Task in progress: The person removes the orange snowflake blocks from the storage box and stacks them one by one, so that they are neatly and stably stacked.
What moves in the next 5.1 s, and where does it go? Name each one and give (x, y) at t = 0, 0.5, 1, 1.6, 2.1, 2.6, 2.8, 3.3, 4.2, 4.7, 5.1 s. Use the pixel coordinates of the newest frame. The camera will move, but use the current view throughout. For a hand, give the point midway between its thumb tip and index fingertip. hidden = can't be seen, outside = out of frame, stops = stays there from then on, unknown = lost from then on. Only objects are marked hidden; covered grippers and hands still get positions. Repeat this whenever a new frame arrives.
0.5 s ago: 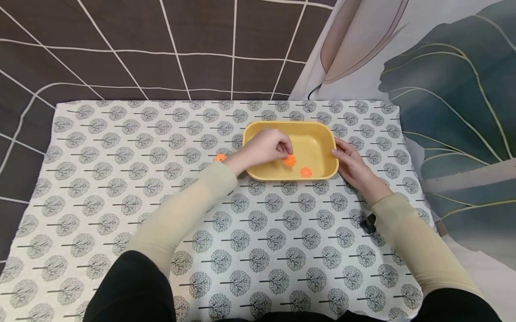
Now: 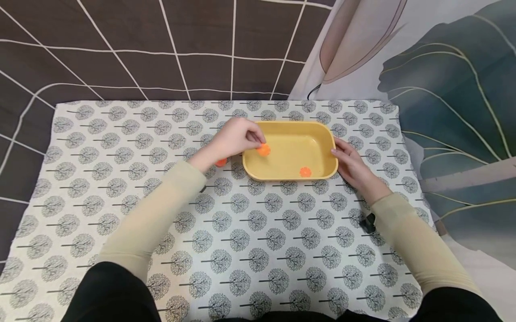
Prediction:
orange snowflake block: (264, 149) (235, 146) (222, 153) (220, 157) stops
left hand: (266, 145) (236, 141) (221, 147) (220, 153) (219, 154) (219, 154) (219, 154) (224, 144) (276, 144) (298, 155) (309, 165)

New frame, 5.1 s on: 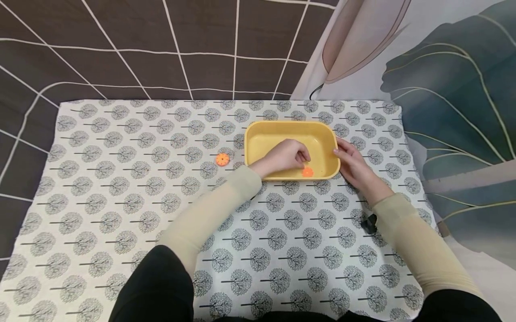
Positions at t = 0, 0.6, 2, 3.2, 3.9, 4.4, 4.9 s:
orange snowflake block: (307, 172) (307, 170) (303, 171) (270, 142) (230, 146) (223, 155) (222, 157)
left hand: (311, 165) (315, 171) (309, 170) (272, 136) (230, 140) (224, 149) (223, 151)

